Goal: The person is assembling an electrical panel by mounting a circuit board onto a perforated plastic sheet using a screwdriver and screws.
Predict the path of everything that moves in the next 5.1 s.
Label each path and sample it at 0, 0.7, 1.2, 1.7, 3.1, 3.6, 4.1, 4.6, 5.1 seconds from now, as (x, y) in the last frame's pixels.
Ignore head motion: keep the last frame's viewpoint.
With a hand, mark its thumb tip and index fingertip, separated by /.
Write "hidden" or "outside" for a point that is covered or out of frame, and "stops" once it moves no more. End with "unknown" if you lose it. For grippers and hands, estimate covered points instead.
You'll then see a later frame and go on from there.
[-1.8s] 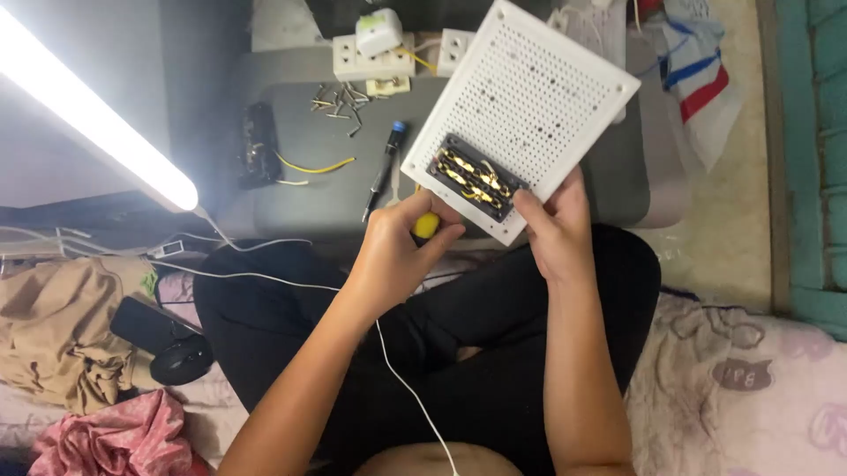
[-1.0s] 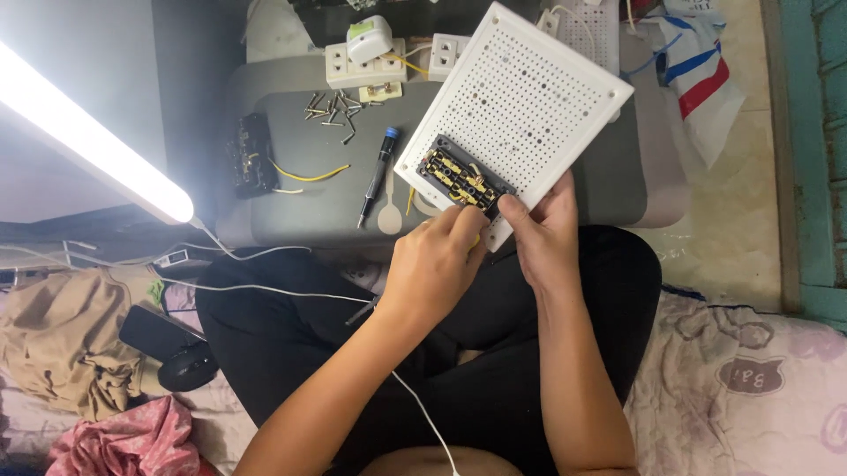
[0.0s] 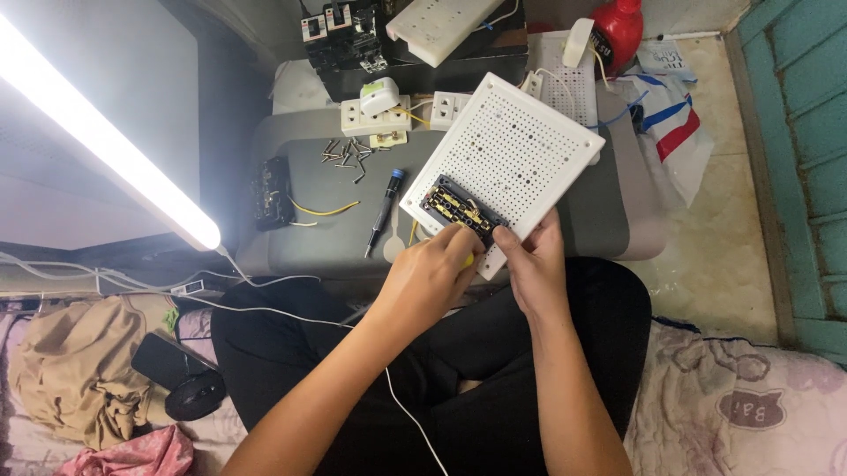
yellow and black screwdriver: (450, 268) (449, 264) (365, 278) (389, 245) (390, 267) (392, 278) (395, 279) (414, 275) (415, 266)
left hand: (469, 265)/(470, 253) (472, 258)/(468, 247) (266, 297)/(301, 280) (284, 258)/(315, 245) (361, 289)/(357, 269) (380, 326)/(366, 292) (367, 330)/(377, 271) (411, 303)/(388, 272) (407, 308)/(386, 263)

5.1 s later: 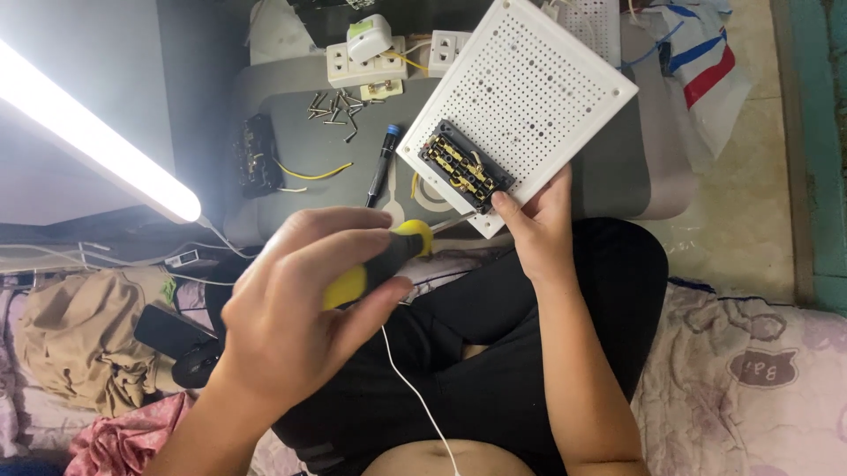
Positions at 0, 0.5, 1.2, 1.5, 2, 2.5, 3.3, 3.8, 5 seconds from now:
yellow and black screwdriver: (410, 239) (429, 225) (443, 214) (456, 209) (429, 229) (386, 262) (386, 225) (398, 260) (373, 296)
left hand: (402, 288)/(376, 236) (463, 233)/(462, 219) (467, 213)/(458, 198) (479, 198)/(472, 196) (490, 191)/(478, 190) (322, 228)/(308, 261) (264, 240)/(288, 267) (392, 301)/(348, 268) (334, 340)/(360, 293)
right hand: (497, 191)/(542, 133) (492, 196)/(537, 133) (483, 199)/(550, 140) (479, 198)/(543, 135) (479, 201)/(536, 137) (488, 199)/(531, 143) (484, 201)/(525, 149) (502, 197)/(554, 148) (495, 206)/(547, 152)

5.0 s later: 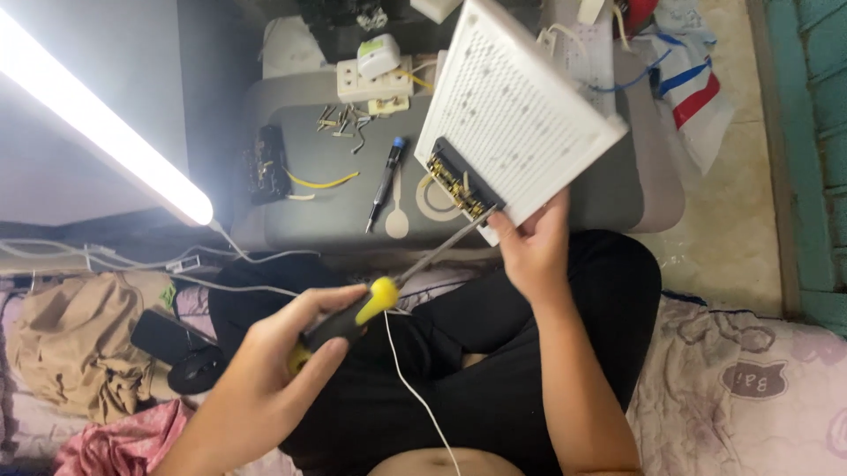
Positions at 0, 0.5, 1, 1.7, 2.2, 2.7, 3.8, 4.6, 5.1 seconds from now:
white perforated panel with black socket module: (513, 122) (505, 122) (494, 132) (494, 129) (489, 132) (496, 129) (487, 135) (495, 130) (499, 125)
yellow and black screwdriver: (380, 295) (374, 302) (366, 296) (371, 302) (361, 296) (362, 298) (356, 299) (359, 290) (365, 299)
left hand: (343, 336)/(367, 292) (338, 333)/(364, 310) (346, 340)/(353, 292) (340, 328)/(365, 296) (344, 328)/(355, 284) (343, 322)/(364, 293) (346, 330)/(354, 289) (308, 303)/(351, 278) (353, 326)/(358, 295)
right hand: (495, 214)/(545, 164) (488, 218)/(510, 184) (484, 223)/(498, 200) (483, 222)/(499, 197) (480, 224)/(497, 207) (483, 224)/(498, 205) (480, 226)/(498, 205) (485, 224)/(501, 210) (485, 224)/(504, 209)

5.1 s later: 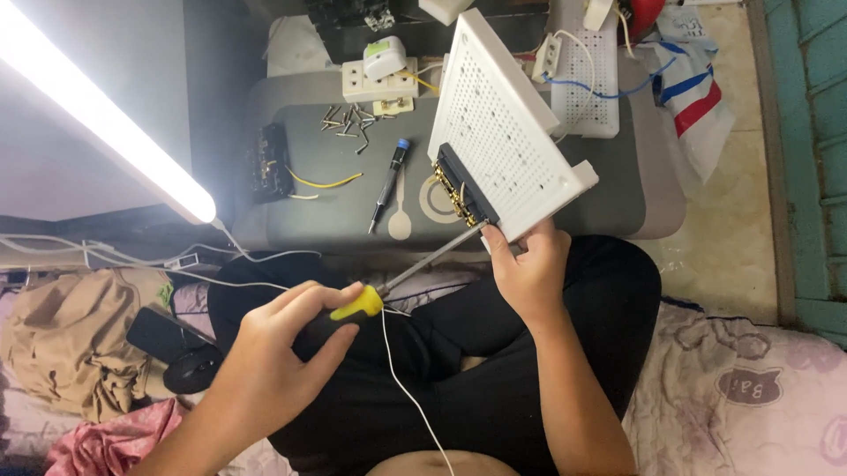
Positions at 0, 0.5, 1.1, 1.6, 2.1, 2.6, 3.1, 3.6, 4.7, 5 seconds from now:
white perforated panel with black socket module: (503, 130) (507, 130) (503, 132) (513, 129) (508, 132) (507, 134) (511, 135) (508, 149) (499, 240) (497, 235)
yellow and black screwdriver: (367, 300) (367, 307) (361, 292) (366, 296) (359, 280) (360, 289) (357, 286) (402, 244) (563, 133) (544, 107)
left hand: (354, 328)/(360, 297) (339, 340)/(351, 307) (349, 314)/(355, 289) (344, 334)/(355, 291) (313, 292)/(358, 285) (347, 320)/(346, 293) (305, 301)/(355, 281) (371, 278)/(379, 253) (566, 164)/(602, 85) (557, 107)/(577, 77)
right hand: (487, 227)/(506, 213) (488, 227)/(509, 206) (486, 229)/(505, 218) (491, 226)/(509, 210) (489, 228)/(508, 216) (490, 230)/(507, 217) (490, 229)/(508, 214) (513, 215)/(529, 177) (520, 208)/(536, 219) (526, 201)/(541, 212)

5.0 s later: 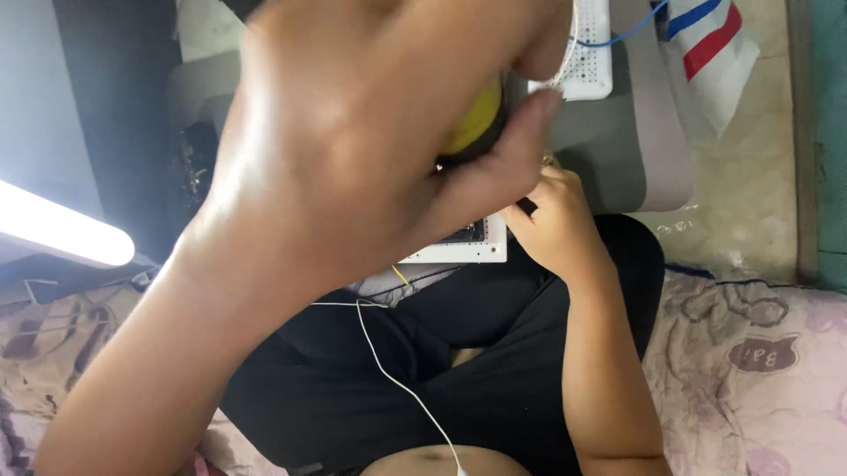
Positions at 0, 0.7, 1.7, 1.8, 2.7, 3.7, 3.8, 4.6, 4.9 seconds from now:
white perforated panel with black socket module: (463, 245) (517, 119) stops
yellow and black screwdriver: (476, 122) (544, 80) (645, 60) (626, 90) hidden hidden hidden hidden hidden
left hand: (500, 115)/(515, 80) (525, 85)/(506, 8) (600, 115)/outside (616, 123)/outside (527, 154)/(530, 39) (323, 132)/(327, 113) (329, 132)/(335, 114) (472, 263)/(487, 291) (483, 256)/(486, 251)
right hand: (501, 190)/(519, 204) (494, 205)/(500, 206) (513, 215)/(512, 223) (514, 215)/(515, 224) (493, 198)/(499, 200) (475, 236)/(488, 206) (468, 246)/(482, 193) (485, 217)/(479, 186) (474, 219)/(461, 205)

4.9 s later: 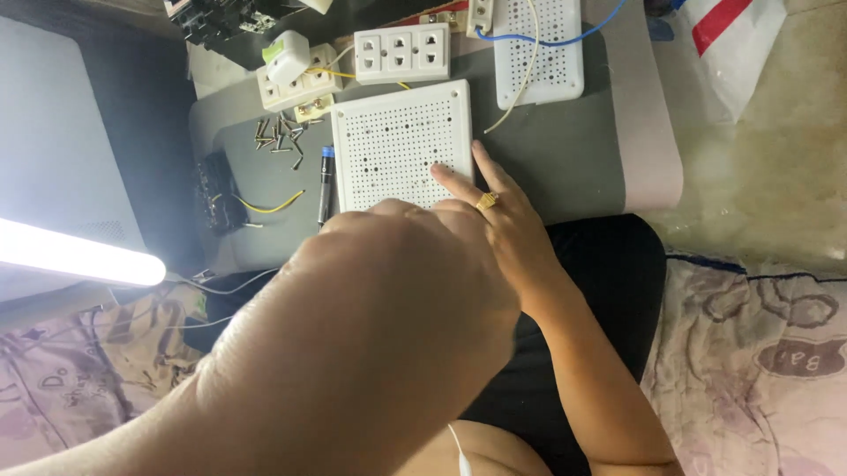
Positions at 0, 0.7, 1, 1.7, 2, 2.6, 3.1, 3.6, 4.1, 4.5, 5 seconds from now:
white perforated panel with black socket module: (404, 159) (404, 159) (404, 159) (404, 159) (404, 159) (404, 159) (404, 159) (404, 159) (404, 159) (404, 159) (320, 227)
yellow and black screwdriver: hidden hidden hidden hidden hidden hidden hidden hidden (303, 253) (368, 228) (376, 266)
left hand: (395, 277)/(408, 268) (309, 356)/(366, 327) (340, 314)/(366, 302) (308, 293)/(347, 290) (299, 310)/(347, 307) (332, 280)/(355, 294) (316, 270)/(392, 207) (354, 305)/(402, 267) (278, 272)/(291, 237) (372, 251)/(345, 228) (382, 282)/(359, 268)
right hand: (443, 222)/(432, 209) (437, 238)/(441, 192) (458, 234)/(437, 212) (431, 251)/(442, 215) (437, 239)/(438, 208) (440, 251)/(441, 202) (475, 209)/(434, 172) (459, 233)/(439, 213) (424, 260)/(434, 198) (466, 252)/(500, 213) (431, 272)/(436, 259)

